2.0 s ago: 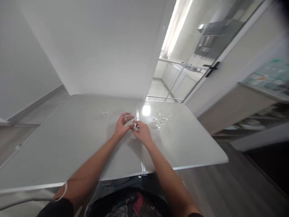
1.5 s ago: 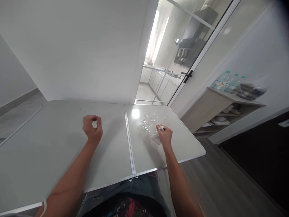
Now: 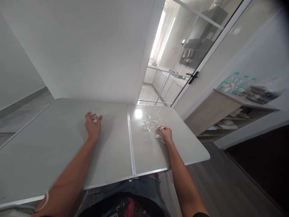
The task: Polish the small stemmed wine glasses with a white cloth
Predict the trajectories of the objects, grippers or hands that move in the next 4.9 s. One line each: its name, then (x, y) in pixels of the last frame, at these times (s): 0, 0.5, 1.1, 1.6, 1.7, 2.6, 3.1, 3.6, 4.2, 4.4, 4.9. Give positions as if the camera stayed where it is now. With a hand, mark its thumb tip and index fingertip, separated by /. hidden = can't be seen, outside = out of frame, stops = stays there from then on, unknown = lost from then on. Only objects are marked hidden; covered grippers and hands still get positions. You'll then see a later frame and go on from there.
white cloth: (160, 137) (152, 132) (138, 124) (133, 129) (131, 131) (132, 129) (132, 128) stops
small stemmed wine glass: (94, 117) (113, 121) (120, 128) (123, 130) (124, 132) (125, 131) (123, 132) (125, 133) (126, 129) (123, 132) (126, 128)
left hand: (102, 116)/(93, 112) (119, 123)/(114, 115) (126, 132)/(126, 122) (127, 134)/(127, 126) (128, 136)/(129, 128) (132, 136)/(131, 130) (132, 133)/(130, 135) (130, 130)/(132, 137) (133, 133)/(131, 131) (128, 126)/(132, 136) (133, 134)/(131, 130)

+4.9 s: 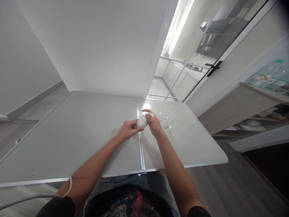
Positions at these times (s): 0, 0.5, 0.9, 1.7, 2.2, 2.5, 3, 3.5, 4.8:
white cloth: (143, 121) (152, 118) (139, 116) (135, 120) (149, 125) (150, 117) (137, 117) (139, 123) (137, 130)
small stemmed wine glass: (139, 124) (143, 125) (138, 123) (136, 122) (144, 125) (142, 121) (135, 119) (133, 119) (133, 120)
left hand: (143, 129)/(141, 125) (142, 126)/(144, 126) (138, 126)/(138, 127) (135, 123)/(133, 128) (140, 130)/(142, 129) (140, 125)/(140, 123) (133, 121)/(134, 125) (133, 119)/(132, 118) (128, 115)/(133, 113)
right hand: (147, 114)/(143, 111) (162, 113)/(159, 113) (146, 123)/(144, 124) (143, 126)/(134, 121) (145, 119)/(146, 122) (153, 114)/(146, 112) (136, 117)/(135, 114) (137, 121)/(137, 124) (133, 126)/(133, 130)

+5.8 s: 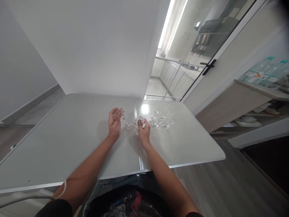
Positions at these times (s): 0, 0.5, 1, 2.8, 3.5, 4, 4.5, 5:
white cloth: (140, 124) (134, 131) (134, 131) hidden (178, 125) (183, 132) (140, 126) (138, 127)
small stemmed wine glass: (122, 119) (128, 122) (129, 122) hidden (179, 117) (176, 117) stops
left hand: (119, 116)/(119, 109) (131, 126)/(127, 113) (131, 125)/(128, 113) (137, 127)/(130, 134) (139, 129)/(132, 136) (139, 130)/(133, 138) (134, 127)/(129, 134) (135, 126)/(127, 130)
right hand: (137, 121)/(135, 122) (129, 126)/(131, 128) (130, 126)/(132, 127) unknown

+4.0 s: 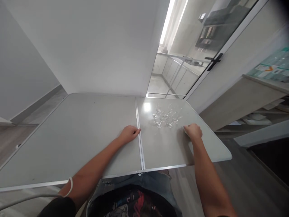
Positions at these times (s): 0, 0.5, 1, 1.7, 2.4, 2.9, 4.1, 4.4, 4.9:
white cloth: (186, 131) (141, 125) (139, 127) (139, 127) (139, 127) (139, 127) (139, 127) (140, 126) (167, 126)
left hand: (140, 130)/(134, 137) (135, 126)/(131, 134) (136, 125)/(128, 130) (136, 125)/(128, 131) (136, 125)/(128, 131) (136, 125)/(128, 131) (137, 125)/(129, 132) (133, 122)/(131, 128) (135, 122)/(135, 123)
right hand: (183, 126)/(185, 127) (137, 121)/(138, 126) (135, 120)/(135, 124) (135, 120)/(136, 124) (136, 120)/(136, 125) (136, 120)/(136, 124) (136, 120)/(136, 125) (138, 119)/(135, 117) (160, 122)/(167, 119)

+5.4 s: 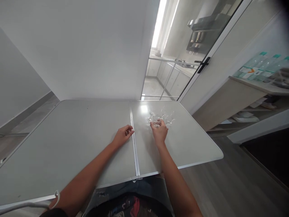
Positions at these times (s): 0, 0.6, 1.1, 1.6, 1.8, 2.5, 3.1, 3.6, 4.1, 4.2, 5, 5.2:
white cloth: (157, 125) (144, 128) (152, 125) (132, 122) (115, 121) (113, 116) (168, 131) (166, 129) (164, 130) (155, 128) (114, 127) (115, 127)
small stemmed wine glass: (166, 120) (166, 120) (166, 120) (166, 120) (166, 120) (166, 120) (166, 120) (167, 122) (165, 123) (155, 122) (112, 120) (112, 120)
small stemmed wine glass: (154, 121) (123, 122) (98, 113) stops
small stemmed wine glass: (161, 116) (161, 116) (152, 117) (131, 113) (112, 112) stops
small stemmed wine glass: (152, 115) (152, 115) (152, 115) (152, 115) (152, 115) (152, 115) (152, 115) (163, 111) (113, 124) (102, 124) (97, 122) (97, 122)
left hand: (134, 132)/(133, 129) (124, 125)/(119, 117) (103, 116)/(98, 114) (101, 119)/(91, 111) (100, 121)/(91, 114) (118, 125)/(120, 122) (155, 121)/(153, 115) (164, 118)/(164, 118) (119, 126)/(119, 125) (108, 127)/(108, 126) (100, 127)/(102, 127) (101, 127)/(101, 127)
right hand: (150, 123)/(155, 121) (135, 125)/(140, 120) (148, 118)/(153, 119) (129, 115)/(130, 116) (111, 116)/(113, 119) (109, 117)/(110, 117) (165, 127)/(168, 127) (164, 124)/(165, 124) (161, 125)/(162, 125) (150, 125)/(151, 125) (112, 126)/(112, 125) (111, 126)/(111, 125)

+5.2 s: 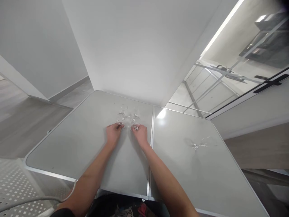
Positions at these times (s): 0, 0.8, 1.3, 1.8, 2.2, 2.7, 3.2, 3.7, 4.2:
white cloth: (135, 129) (196, 149) (160, 143) (126, 138) (127, 138) (151, 144) (152, 152) (162, 150) (163, 156)
small stemmed wine glass: (204, 143) (203, 141) (163, 137) (124, 132) stops
left hand: (123, 125)/(123, 125) (134, 137)/(131, 142) (139, 168)/(134, 165) (138, 171)/(134, 170) (140, 171)/(135, 168) (151, 148)/(152, 141) (150, 136)/(149, 142) (147, 134)/(143, 143) (156, 143)/(151, 134)
right hand: (132, 127)/(132, 126) (195, 140)/(198, 142) (156, 138)/(155, 138) (123, 139)/(122, 141) (124, 139)/(121, 138) (157, 135)/(151, 131) (164, 154)/(160, 146) (185, 146)/(180, 152) (179, 153)/(173, 153)

